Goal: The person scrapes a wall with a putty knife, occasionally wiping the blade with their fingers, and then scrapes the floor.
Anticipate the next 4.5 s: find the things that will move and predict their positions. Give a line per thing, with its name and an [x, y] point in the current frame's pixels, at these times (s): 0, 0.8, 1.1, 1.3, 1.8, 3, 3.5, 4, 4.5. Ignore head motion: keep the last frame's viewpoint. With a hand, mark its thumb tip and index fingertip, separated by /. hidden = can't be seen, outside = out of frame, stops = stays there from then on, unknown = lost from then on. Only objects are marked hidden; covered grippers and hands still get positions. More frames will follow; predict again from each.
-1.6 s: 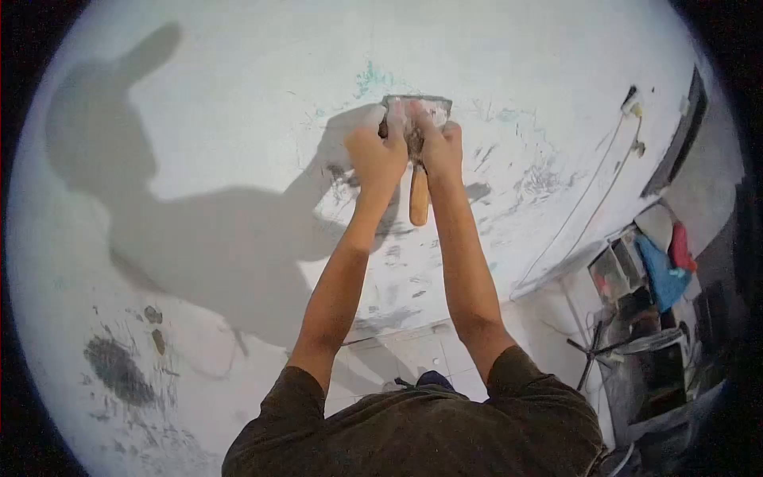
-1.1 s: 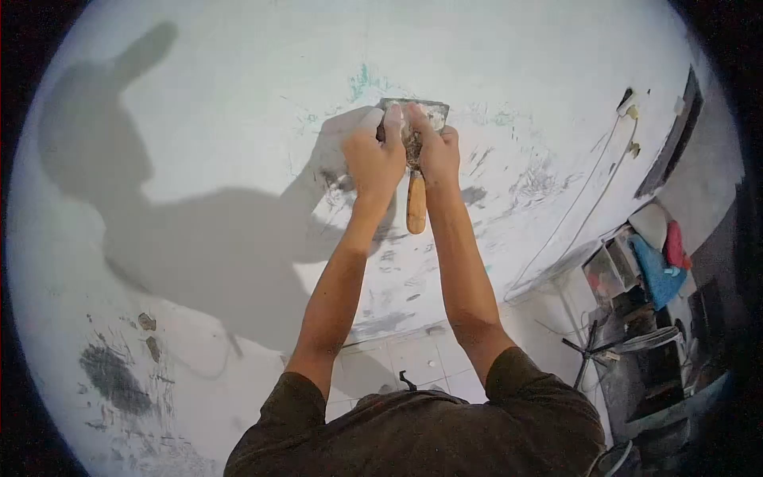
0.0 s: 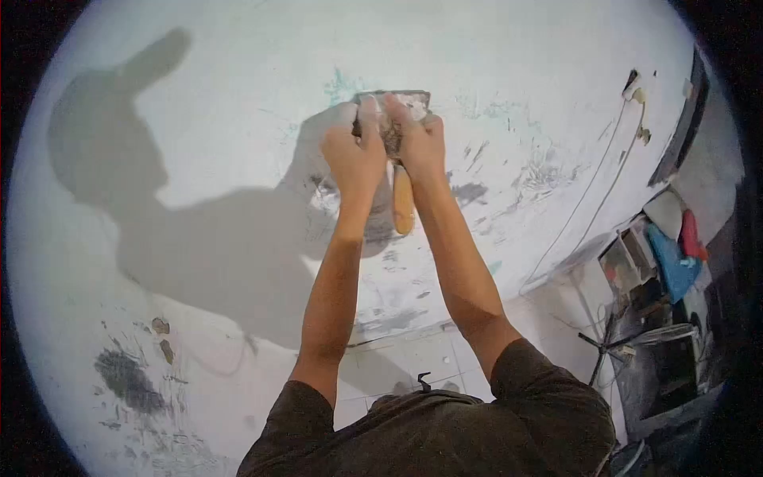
left hand: [371, 104]/[368, 129] [371, 105]/[367, 133] [371, 103]/[366, 140] [372, 99]/[364, 136] [367, 98]/[362, 113] [379, 98]/[371, 119] [380, 98]/[371, 118] [382, 94]/[374, 113] [388, 95]/[382, 119]
right hand: [394, 102]/[390, 123] [390, 103]/[394, 132] [390, 105]/[396, 126] [391, 103]/[394, 132] [391, 99]/[393, 127] [397, 102]/[392, 122] [399, 102]/[393, 118] [403, 98]/[397, 120] [410, 98]/[410, 132]

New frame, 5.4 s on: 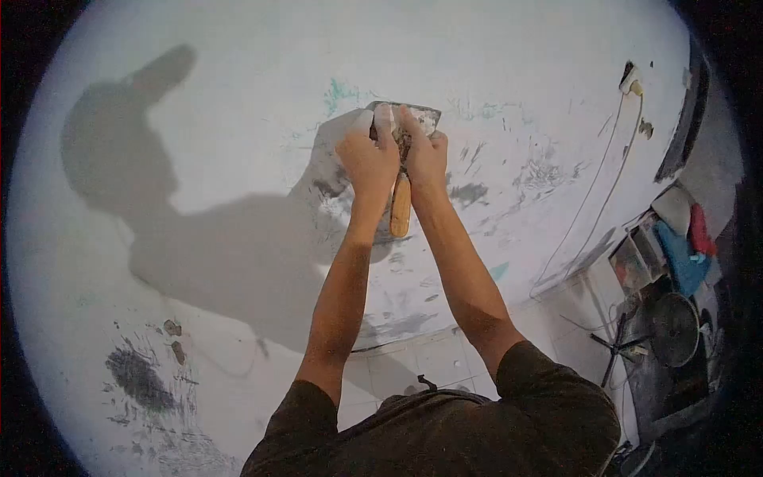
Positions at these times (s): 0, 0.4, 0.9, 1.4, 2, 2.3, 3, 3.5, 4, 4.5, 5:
left hand: [389, 108]/[381, 129] [385, 105]/[380, 127] [395, 124]/[385, 137] [388, 115]/[380, 127] [390, 115]/[381, 128] [387, 113]/[381, 129] [391, 111]/[383, 129] [387, 113]/[387, 129] [384, 108]/[383, 125] [379, 104]/[381, 122] [373, 106]/[373, 130]

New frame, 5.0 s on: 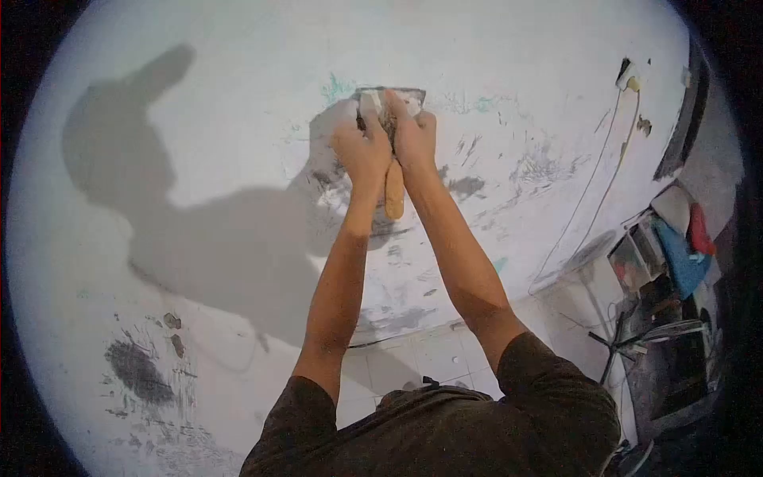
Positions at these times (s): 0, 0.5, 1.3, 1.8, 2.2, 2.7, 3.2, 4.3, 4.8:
right hand: [392, 95]/[396, 124] [386, 92]/[383, 118] [385, 97]/[380, 115] [378, 93]/[375, 112] [387, 106]/[380, 120] [380, 94]/[378, 119] stops

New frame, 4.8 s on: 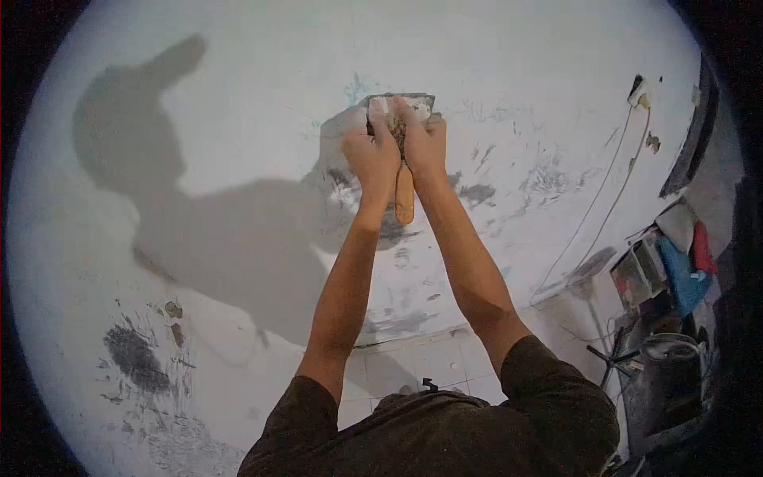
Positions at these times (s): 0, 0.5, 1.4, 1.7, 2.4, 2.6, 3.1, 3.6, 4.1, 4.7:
putty knife with wooden handle: [402, 142] [401, 142] [399, 140] [399, 136] [470, 337] [498, 360] [513, 369] [474, 384] [435, 425] [456, 384]
left hand: [377, 102]/[381, 122] [375, 100]/[377, 117] [374, 97]/[375, 118] [376, 94]/[378, 122] [404, 308]/[404, 315] [407, 332]/[405, 333] [505, 354]/[502, 357] [448, 370]/[453, 380] [412, 413]/[416, 411] [448, 389]/[451, 389]
right hand: [399, 99]/[394, 119] [396, 99]/[393, 121] [398, 97]/[391, 118] [398, 92]/[397, 122] [467, 319]/[465, 331] [494, 344]/[494, 356] [515, 352]/[510, 364] [475, 404]/[474, 407] [444, 431]/[446, 426] [478, 395]/[476, 384]

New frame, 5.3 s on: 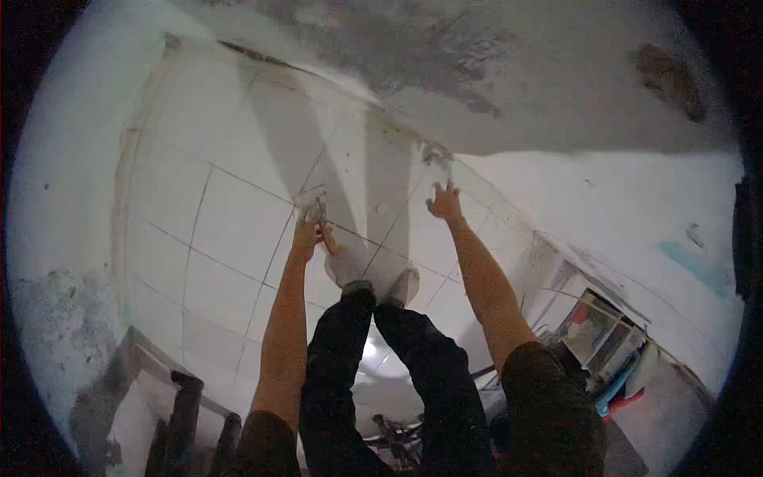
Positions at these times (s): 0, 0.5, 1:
putty knife with wooden handle: [318, 217] [312, 212] [277, 271]
small grey piece of sandpaper: [435, 155] [425, 167] [360, 219]
left hand: [316, 213]/[318, 210] [321, 217]/[314, 218] [287, 278]/[284, 272]
right hand: [426, 203]/[438, 183] [412, 190]/[421, 173] [360, 237]/[359, 220]

